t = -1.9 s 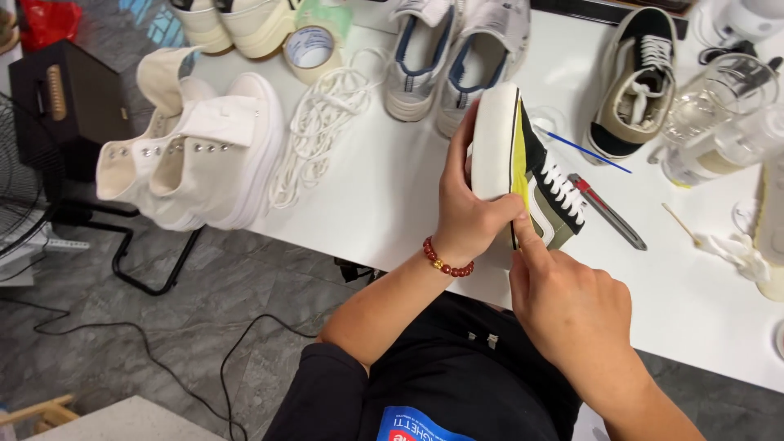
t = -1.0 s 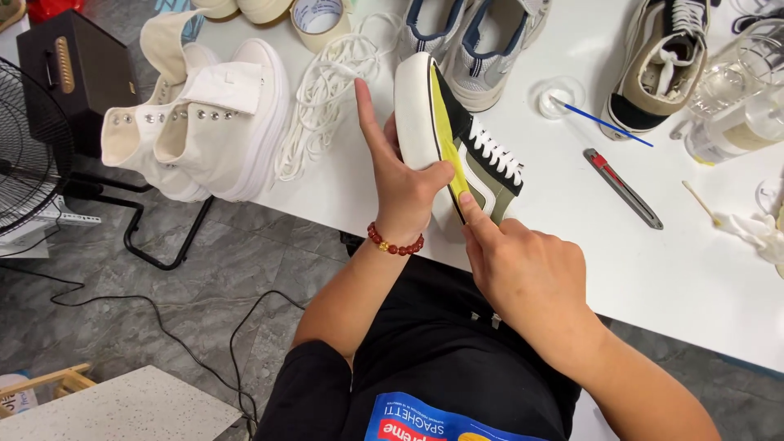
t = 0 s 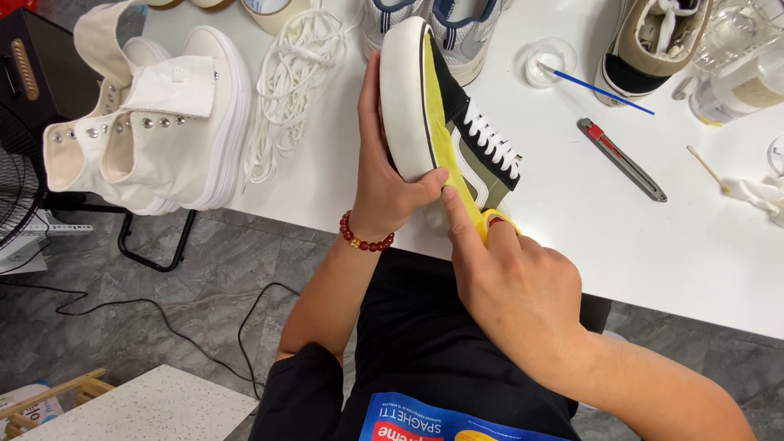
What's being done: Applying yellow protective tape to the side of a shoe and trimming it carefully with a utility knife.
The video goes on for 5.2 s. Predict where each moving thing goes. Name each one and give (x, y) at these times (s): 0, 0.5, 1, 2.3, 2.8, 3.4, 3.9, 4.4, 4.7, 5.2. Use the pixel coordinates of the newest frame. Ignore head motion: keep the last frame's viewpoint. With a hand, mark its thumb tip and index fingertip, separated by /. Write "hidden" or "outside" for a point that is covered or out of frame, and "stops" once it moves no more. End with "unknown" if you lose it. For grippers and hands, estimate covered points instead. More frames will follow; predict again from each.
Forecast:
olive and black sneaker with white sole: (443, 120) (445, 122) (444, 126) (445, 137) (442, 130) (445, 129) (441, 130) (441, 127) (408, 127) (390, 127)
yellow tape roll: (500, 225) (492, 224) hidden hidden hidden hidden hidden hidden (448, 240) (453, 256)
left hand: (442, 170)/(377, 66) (442, 174)/(385, 64) (438, 170)/(385, 66) (437, 171)/(421, 147) (431, 161)/(424, 161) (421, 149)/(420, 116) (437, 144)/(417, 106) (454, 173)/(390, 94) (429, 176)/(338, 101) (414, 170)/(319, 91)
right hand: (464, 237)/(453, 187) (461, 246)/(460, 190) (456, 250)/(445, 191) (447, 252)/(438, 194) (448, 244)/(436, 188) (451, 241)/(438, 182) (448, 247)/(436, 191) (452, 245)/(450, 195) (446, 252)/(428, 191) (447, 256)/(430, 204)

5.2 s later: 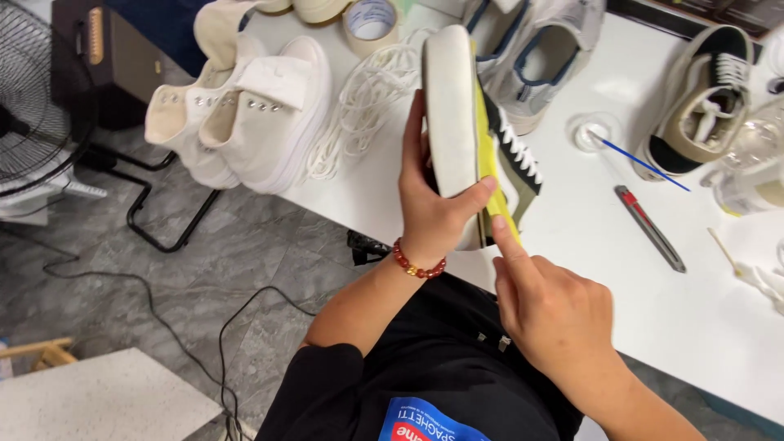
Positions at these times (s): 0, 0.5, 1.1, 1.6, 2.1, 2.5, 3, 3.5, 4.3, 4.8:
olive and black sneaker with white sole: (478, 141) (487, 147) (502, 160) (506, 159) (495, 163) (492, 158) (493, 163) (481, 156) (503, 168) (504, 173)
yellow tape roll: (506, 267) (509, 282) (507, 303) (509, 301) (507, 307) (514, 316) (507, 303) (503, 291) (514, 291) (504, 283)
left hand: (490, 183)/(422, 96) (493, 186)/(451, 96) (495, 210)/(480, 136) (496, 208)/(477, 131) (503, 212)/(477, 142) (498, 203)/(469, 127) (495, 199)/(472, 128) (486, 191)/(447, 115) (510, 198)/(474, 113) (496, 218)/(471, 126)
right hand: (498, 267)/(497, 215) (493, 284)/(501, 225) (490, 312)/(501, 238) (486, 310)/(502, 233) (484, 320)/(499, 244) (497, 326)/(499, 253) (487, 311)/(493, 234) (492, 294)/(492, 238) (496, 293)/(503, 230) (490, 287)/(495, 231)

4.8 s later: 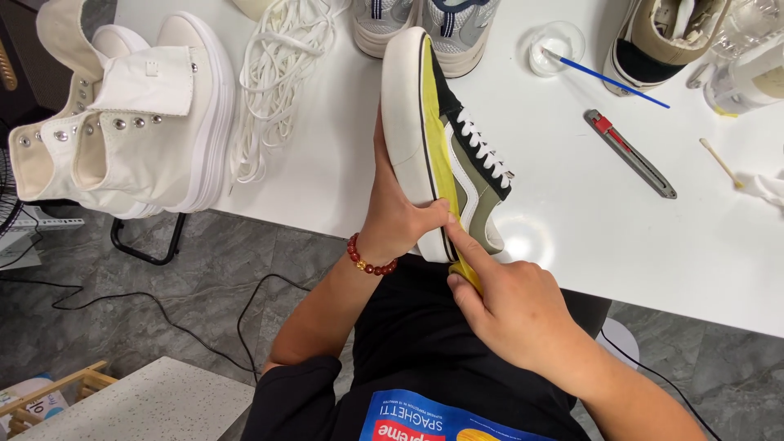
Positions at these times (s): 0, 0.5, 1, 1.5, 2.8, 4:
olive and black sneaker with white sole: (441, 147) (439, 137) (429, 135) (437, 145) (435, 150) (437, 143)
yellow tape roll: (466, 273) hidden hidden hidden (463, 262) (480, 250)
left hand: (445, 199)/(389, 101) (446, 183)/(385, 95) (440, 183)/(366, 105) (441, 169)/(380, 105) (427, 200)/(430, 206) (432, 200)/(436, 209)
right hand: (451, 281)/(447, 215) (466, 279)/(463, 239) (466, 281)/(461, 239) (459, 271)/(456, 233) stops

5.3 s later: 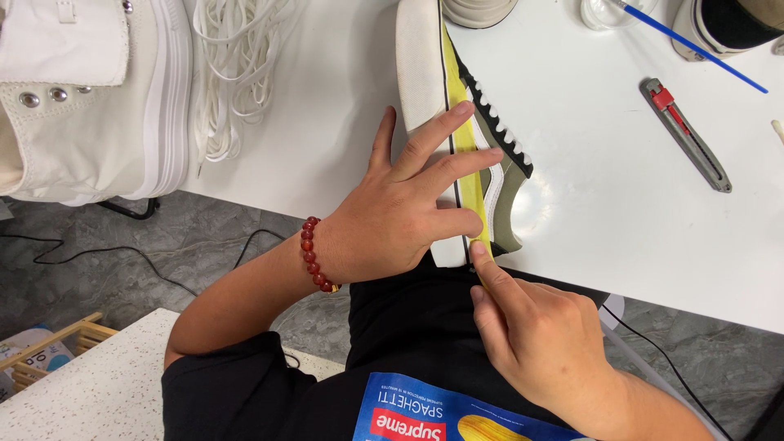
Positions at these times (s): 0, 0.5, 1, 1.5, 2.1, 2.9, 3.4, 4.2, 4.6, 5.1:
left hand: (461, 218)/(456, 236) (466, 216)/(454, 235) (455, 200)/(457, 179) (460, 158)/(454, 82) (451, 76)/(442, 9) (473, 178)/(480, 162) (471, 263)/(485, 209) (474, 251)/(477, 234) (482, 248)/(479, 240) (500, 257)/(482, 216)
right hand: (480, 293)/(474, 246) (477, 287)/(476, 246) (478, 292)/(478, 247) (478, 294)/(476, 252) (481, 296)/(478, 252) (485, 296)/(482, 256) (484, 297)/(479, 259) (487, 300)/(486, 254) (482, 296)/(488, 255) (482, 297)/(493, 249)

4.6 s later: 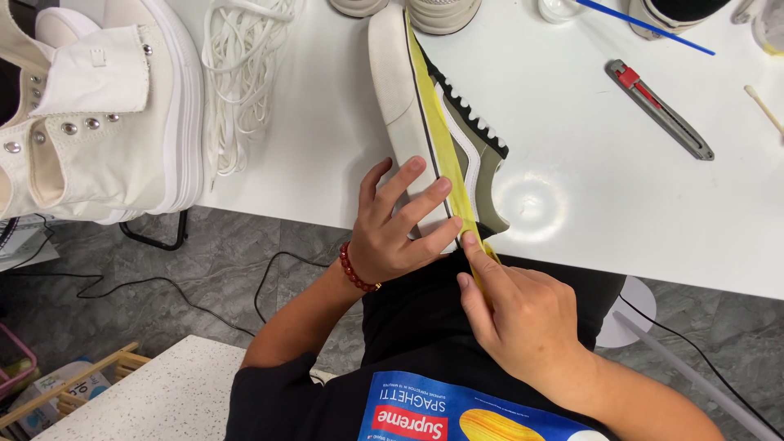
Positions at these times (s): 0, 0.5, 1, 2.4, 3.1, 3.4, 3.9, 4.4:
yellow tape roll: (485, 277) (486, 282) (488, 290) (491, 288) (492, 286) (494, 288) (510, 271) (524, 276)
left hand: (463, 231)/(457, 223) (477, 237)/(454, 199) (478, 237)/(460, 196) (478, 232)/(456, 195) (472, 252)/(447, 217) (471, 246)/(456, 210) (468, 245)/(457, 214) (464, 242)/(460, 217)
right hand: (465, 277)/(466, 236) (467, 277)/(471, 230) (472, 287)/(467, 241) (480, 298)/(473, 233) (480, 295)/(473, 238) stops

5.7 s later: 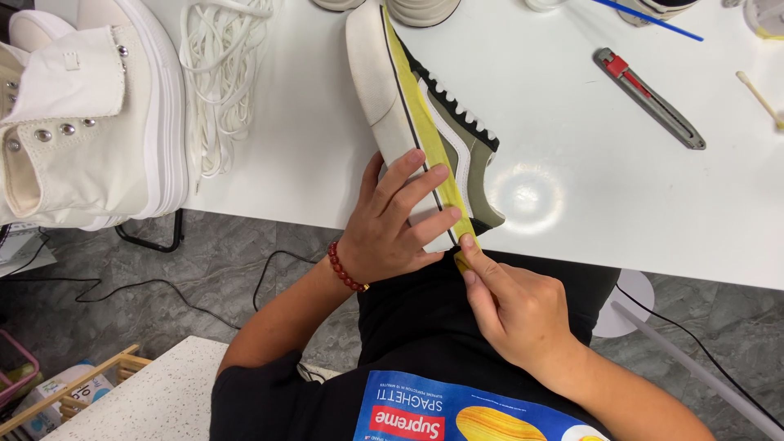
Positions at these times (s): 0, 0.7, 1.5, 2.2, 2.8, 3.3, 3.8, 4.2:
olive and black sneaker with white sole: (425, 129) (448, 175) (459, 185) (466, 194) (483, 207) (490, 222) (483, 221) (472, 212)
yellow tape roll: (463, 263) (491, 277) (540, 299) (536, 302) (557, 358) (566, 374) (554, 356) (535, 337)
left hand: (465, 251)/(453, 212) (482, 288)/(460, 227) (494, 290)/(464, 227) (493, 288)/(457, 217) (488, 274)/(450, 184) (490, 275)/(451, 187) (483, 272)/(444, 186) (471, 262)/(429, 173)
right hand: (472, 274)/(463, 235) (490, 311)/(484, 274) (506, 319)/(503, 280) (510, 323)/(513, 285) (516, 326)/(515, 272) (531, 344)/(524, 281) (540, 359)/(523, 276) (522, 330)/(504, 261)

